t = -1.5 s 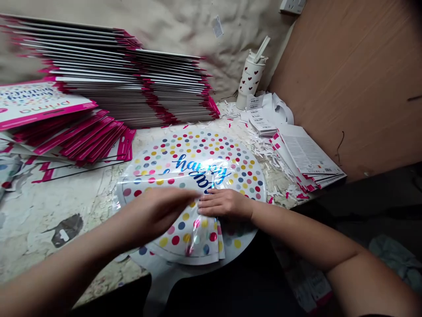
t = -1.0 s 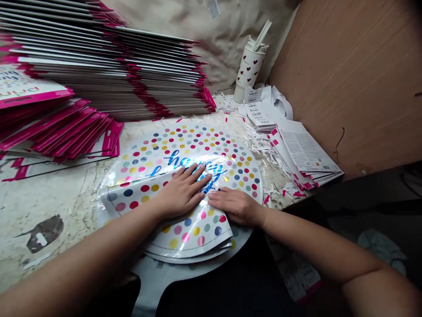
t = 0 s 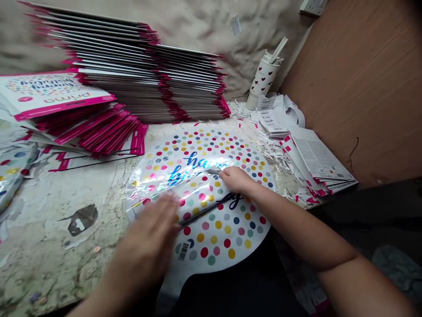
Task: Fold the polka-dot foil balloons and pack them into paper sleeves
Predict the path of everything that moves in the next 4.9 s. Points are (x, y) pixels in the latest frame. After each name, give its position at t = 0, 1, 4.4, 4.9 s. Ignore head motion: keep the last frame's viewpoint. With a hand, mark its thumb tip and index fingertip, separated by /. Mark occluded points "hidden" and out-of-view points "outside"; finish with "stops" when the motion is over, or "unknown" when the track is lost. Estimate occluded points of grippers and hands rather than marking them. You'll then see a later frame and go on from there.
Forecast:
polka-dot foil balloon: (188, 197) (199, 206) hidden (211, 243)
white and pink paper sleeve: (318, 156) (318, 156) (309, 142) (196, 196)
left hand: (168, 229)/(174, 200) (184, 226)/(198, 205) unknown
right hand: (219, 172)/(222, 182) (229, 225)/(223, 208) (312, 149)/(308, 144) (229, 228)/(208, 201)

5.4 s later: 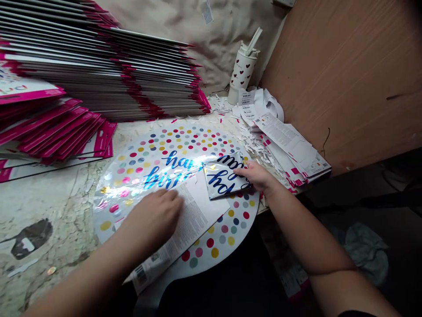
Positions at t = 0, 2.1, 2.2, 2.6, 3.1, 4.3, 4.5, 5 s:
white and pink paper sleeve: (181, 225) (184, 228) (183, 228) (188, 227) (192, 224) (204, 221) (207, 224) (208, 231)
left hand: (180, 212)/(186, 210) (153, 203)/(164, 205) (162, 206)/(169, 206) (178, 215)/(180, 228) (181, 216)/(177, 239) (195, 216)/(201, 238) (196, 218)/(198, 252) (198, 219)/(201, 252)
right hand: (232, 173)/(232, 169) (198, 150)/(197, 170) (196, 161)/(196, 167) (178, 209)/(177, 212) (183, 213)/(185, 218) (200, 211)/(197, 214) (201, 212)/(203, 219) (202, 216)/(204, 222)

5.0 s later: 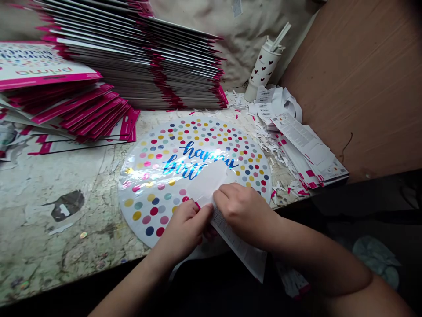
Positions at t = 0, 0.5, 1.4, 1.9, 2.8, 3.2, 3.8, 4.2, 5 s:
white and pink paper sleeve: (226, 216) (222, 205) (229, 209) (188, 198) (192, 176) (184, 176) (190, 170) (193, 170) (208, 156)
left hand: (217, 205)/(218, 235) (203, 201)/(205, 226) (211, 203)/(215, 233) (172, 202)/(150, 167) (169, 212)/(164, 210) (176, 197)/(179, 199) (184, 196)/(179, 193) (179, 194)/(178, 196) (165, 181)/(131, 124)
right hand: (219, 203)/(220, 209) (253, 183)/(245, 179) (250, 176)/(248, 181) (211, 199)/(193, 192) (208, 204)/(195, 194) (199, 208)/(191, 199) (190, 198)/(189, 202) (188, 199)/(188, 202) (232, 159)/(219, 150)

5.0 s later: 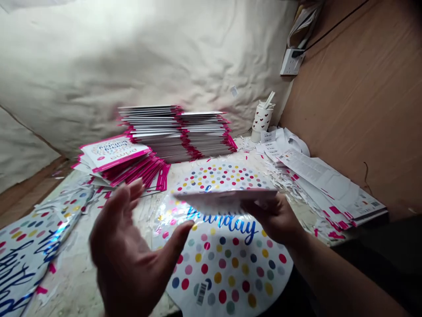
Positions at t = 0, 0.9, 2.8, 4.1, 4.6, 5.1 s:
polka-dot foil balloon: (221, 227) (221, 227) (217, 199) (210, 200) (194, 195) (192, 193)
white and pink paper sleeve: (226, 197) (155, 105) stops
left hand: (195, 229)/(181, 197) (235, 277)/(242, 260) (167, 222)/(170, 226) (241, 232)/(225, 207) (206, 261)/(209, 254) unknown
right hand: (241, 207)/(231, 200) (256, 217)/(249, 214) (275, 198)/(274, 205) (254, 195)/(265, 180) (181, 239)/(168, 220) (177, 223)/(177, 218)

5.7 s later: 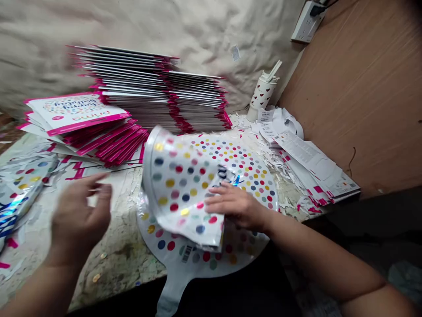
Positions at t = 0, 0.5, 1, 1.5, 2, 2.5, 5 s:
polka-dot foil balloon: (185, 189) (189, 220) (186, 210) (176, 208) (177, 211) (219, 229) hidden
white and pink paper sleeve: (305, 157) (305, 157) (305, 157) (305, 157) (305, 157) (305, 157) (210, 203)
left hand: (121, 192)/(119, 177) (218, 209)/(223, 188) (166, 218)/(172, 195) (202, 246)/(200, 216) (199, 244)/(196, 215) (197, 237)/(216, 221) unknown
right hand: (220, 211)/(207, 210) (233, 226)/(222, 228) (219, 184)/(225, 195) (213, 184)/(214, 180) (218, 206)/(210, 202) (233, 217)/(233, 193) (208, 241)/(199, 234)

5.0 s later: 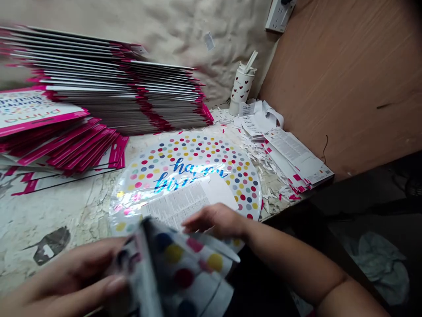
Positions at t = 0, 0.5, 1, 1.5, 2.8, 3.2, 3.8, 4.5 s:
polka-dot foil balloon: hidden (228, 179) (225, 177) (218, 184) hidden hidden hidden hidden
white and pink paper sleeve: (188, 204) (182, 224) (186, 232) (183, 238) (197, 193) (179, 181) (164, 188) (191, 215)
right hand: (186, 245)/(178, 238) (232, 181)/(233, 179) (234, 179)/(235, 178) (231, 189)/(229, 185) (211, 190)/(203, 173) (199, 193)/(200, 167) (194, 202)/(197, 167) (187, 204)/(187, 208)

